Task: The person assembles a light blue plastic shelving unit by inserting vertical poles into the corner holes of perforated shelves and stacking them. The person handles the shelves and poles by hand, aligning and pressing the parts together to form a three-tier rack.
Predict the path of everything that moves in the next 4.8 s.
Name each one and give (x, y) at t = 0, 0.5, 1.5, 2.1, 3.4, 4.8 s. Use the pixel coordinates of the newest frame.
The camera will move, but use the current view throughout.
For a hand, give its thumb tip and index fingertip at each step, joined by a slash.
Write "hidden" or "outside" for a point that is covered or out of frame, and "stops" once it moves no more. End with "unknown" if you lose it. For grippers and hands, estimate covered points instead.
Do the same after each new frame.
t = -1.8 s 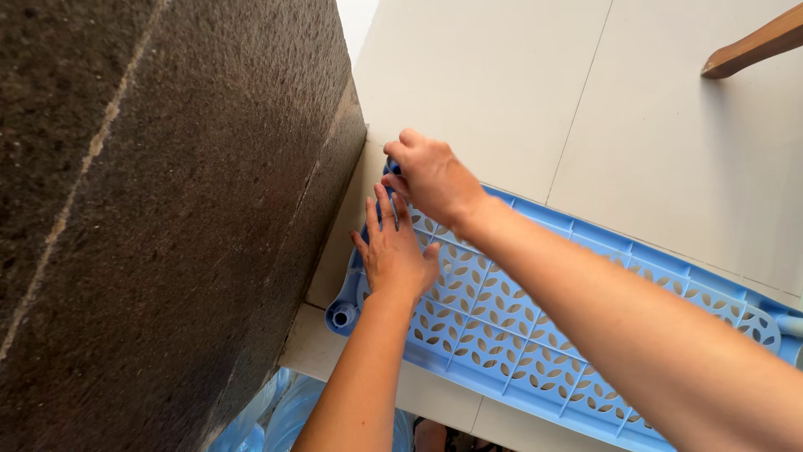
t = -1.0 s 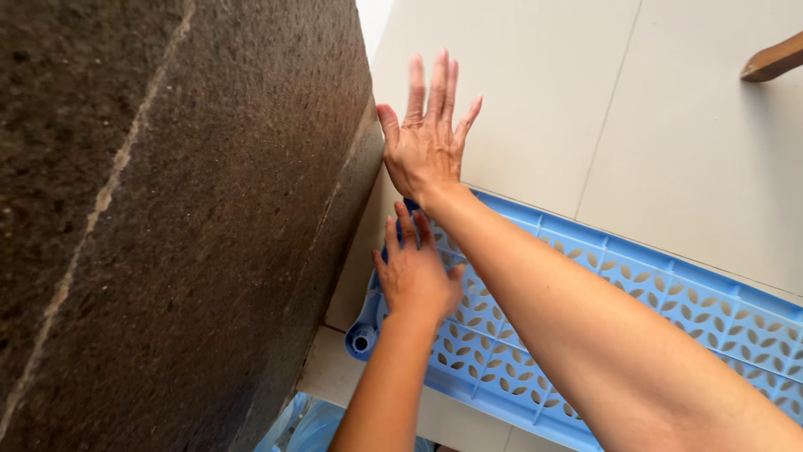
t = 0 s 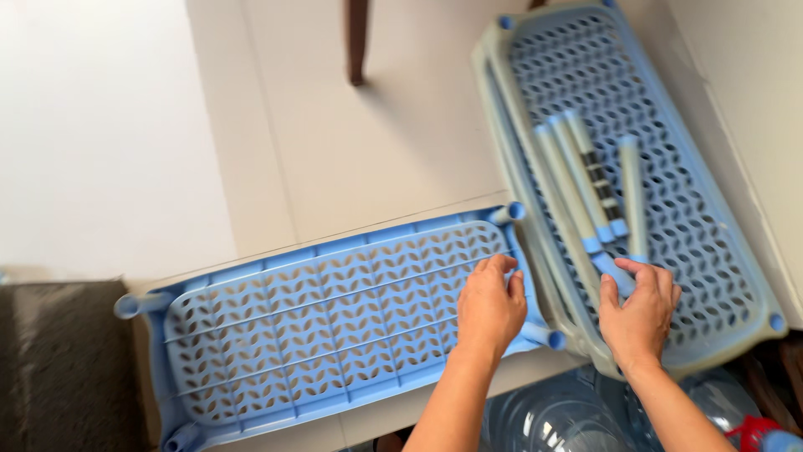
light blue perforated shelf: (345, 326) (345, 326) (345, 326) (345, 326) (345, 326) (333, 251)
short blue plastic leg tube: (612, 272) (616, 267) (146, 433) outside outside hidden
left hand: (515, 275)/(510, 266) (577, 282)/(568, 265) outside (182, 450)/(124, 448) outside (344, 373)/(308, 333)
right hand: (602, 279)/(616, 263) (607, 283)/(626, 265) (151, 443)/(146, 412) outside/(104, 451) (273, 427)/(282, 401) (309, 172)/(296, 160)

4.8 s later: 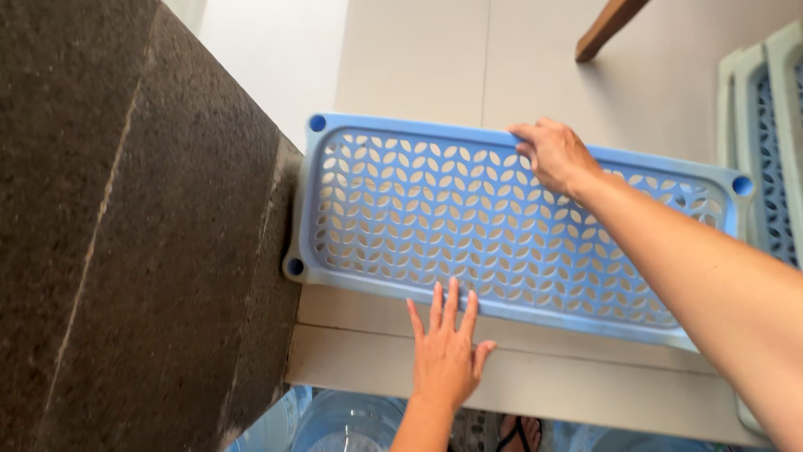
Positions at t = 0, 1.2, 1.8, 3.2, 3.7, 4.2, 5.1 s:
light blue perforated shelf: (514, 226) (520, 260) (533, 264) stops
long faded blue plastic pole: hidden outside outside (332, 283) (309, 323) (296, 343) (310, 324)
left hand: (492, 340)/(471, 290) (405, 319)/(367, 324) (518, 328)/(484, 293) (294, 333)/(282, 308) (331, 335)/(297, 303) (319, 332)/(298, 311) (411, 338)/(374, 334)
right hand: (524, 146)/(513, 131) (585, 363)/(577, 336) (787, 338)/outside (326, 324)/(320, 295) (321, 348)/(300, 321) (314, 345)/(308, 330) (529, 267)/(529, 251)

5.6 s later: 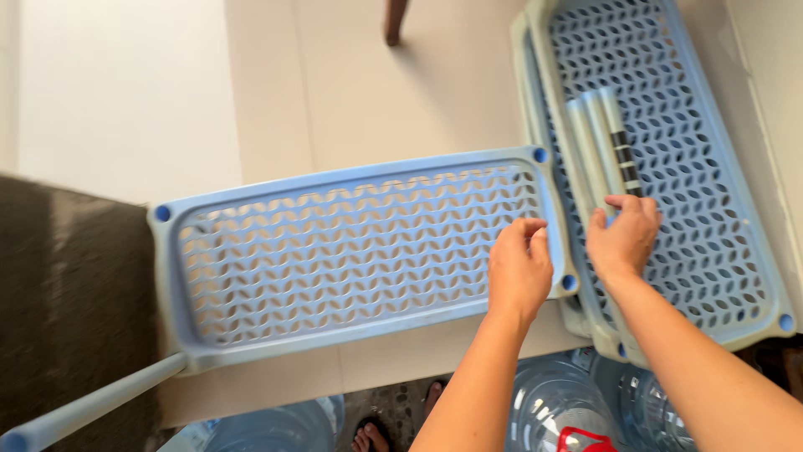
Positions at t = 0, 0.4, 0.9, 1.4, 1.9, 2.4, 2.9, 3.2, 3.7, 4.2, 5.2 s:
long faded blue plastic pole: (590, 161) (590, 161) (586, 157) (255, 166) (142, 175) (140, 171) (161, 186) (168, 198) (114, 205) stops
long faded blue plastic pole: (605, 153) (605, 153) (605, 153) (605, 153) (605, 153) (605, 153) (605, 153) (605, 153) (605, 153) (601, 148) (629, 88)
left hand: (539, 231)/(540, 225) (577, 216)/(572, 212) (553, 209)/(539, 200) (296, 200)/(294, 202) (107, 198)/(104, 196) (111, 202)/(101, 201) (135, 209)/(114, 202) (143, 212)/(123, 202) (238, 209)/(182, 216) (562, 200)/(556, 188) (623, 121)/(610, 92)
right hand: (600, 212)/(609, 204) (579, 218)/(599, 205) (584, 213)/(602, 212) (308, 232)/(299, 209) (120, 218)/(127, 220) (107, 192)/(129, 219) (146, 225)/(133, 213) (158, 223)/(152, 215) (347, 191)/(341, 167) (600, 184)/(616, 169) (581, 141)/(593, 109)

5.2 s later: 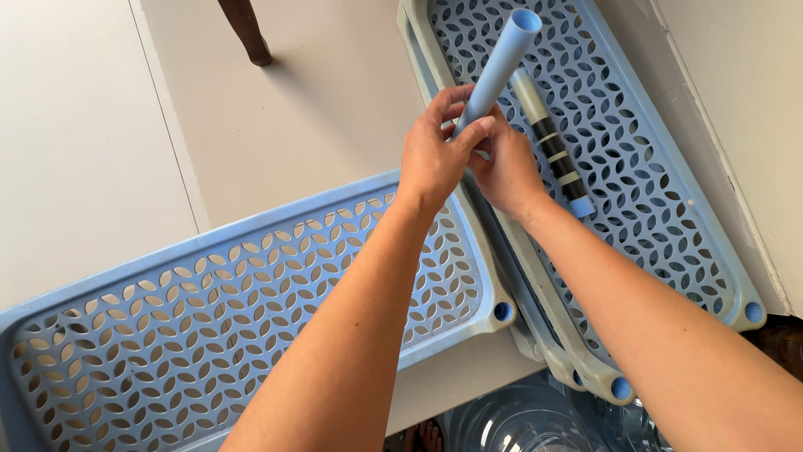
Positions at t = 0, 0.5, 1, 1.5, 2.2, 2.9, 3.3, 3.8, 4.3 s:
light blue perforated shelf with yellowed rim: (583, 176) (583, 176) (583, 176) (583, 176) (583, 176) (583, 176) (583, 176) (570, 154) (610, 173)
long faded blue plastic pole: (494, 78) (484, 108) (479, 126) stops
plastic pole with black tape bands: (552, 144) (552, 144) (503, 140) (552, 182) (576, 277) (553, 303) (544, 301) stops
left hand: (491, 122)/(473, 87) (494, 128)/(486, 110) (493, 142)/(447, 111) (546, 236)/(519, 202) (582, 304)/(584, 270) (559, 316)/(563, 289) (505, 272)/(515, 238) (532, 200)/(484, 182) (563, 167)/(529, 169)
right hand: (464, 148)/(466, 109) (466, 148)/(468, 143) (499, 175)/(520, 150) (540, 251)/(544, 238) (538, 309)/(541, 287) (533, 314)/(541, 288) (664, 303)/(719, 305) (662, 189)/(690, 172) (707, 174)/(725, 167)

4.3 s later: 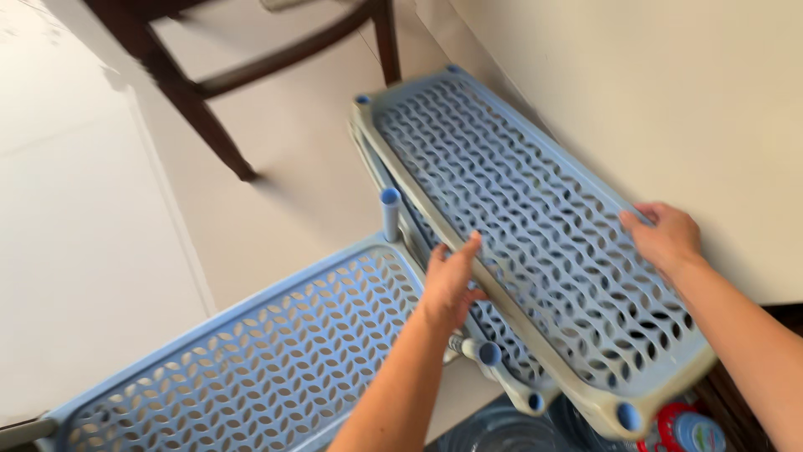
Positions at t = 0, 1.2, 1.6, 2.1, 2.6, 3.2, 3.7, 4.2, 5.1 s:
light blue perforated shelf with yellowed rim: (527, 232) (591, 204) (327, 320) (182, 411) (175, 437) (166, 449) outside outside outside
left hand: (473, 237)/(457, 240) (458, 258)/(484, 269) (257, 439)/(301, 388) outside outside outside outside outside (522, 393)/(502, 353)
right hand: (620, 218)/(636, 209) (752, 188)/(767, 176) (498, 161)/(493, 135) (381, 142)/(416, 105) (396, 181)/(420, 158) (393, 190)/(415, 167) (389, 194)/(411, 170) (397, 195)/(418, 172) (533, 384)/(523, 365)

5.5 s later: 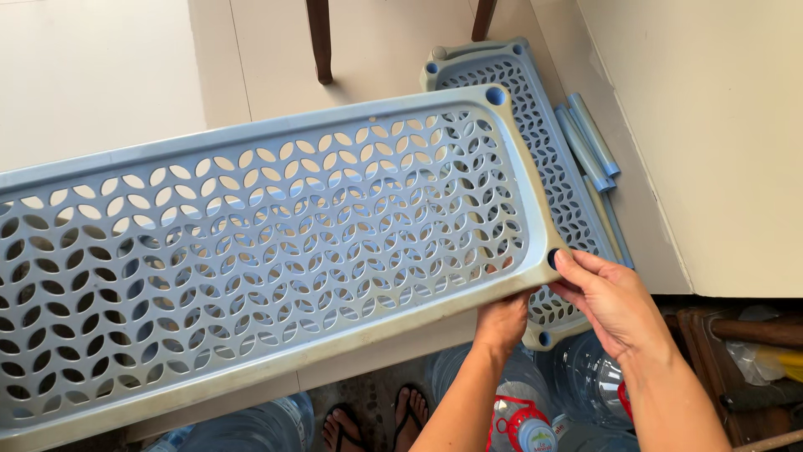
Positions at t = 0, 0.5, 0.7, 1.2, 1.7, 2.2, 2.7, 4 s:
light blue perforated shelf with yellowed rim: (263, 257) (254, 252) (254, 252) (200, 256) (199, 264) (189, 261) (162, 268) (152, 251)
left hand: (536, 280)/(524, 261) (303, 359)/(300, 351) (146, 409)/(116, 416) (62, 401)/(41, 390) (68, 414)/(54, 405) (49, 434)/(18, 405) outside (31, 212)/(14, 186)
right hand: (562, 254)/(549, 252) (343, 244)/(343, 224) (53, 391)/(47, 360) outside outside outside outside outside

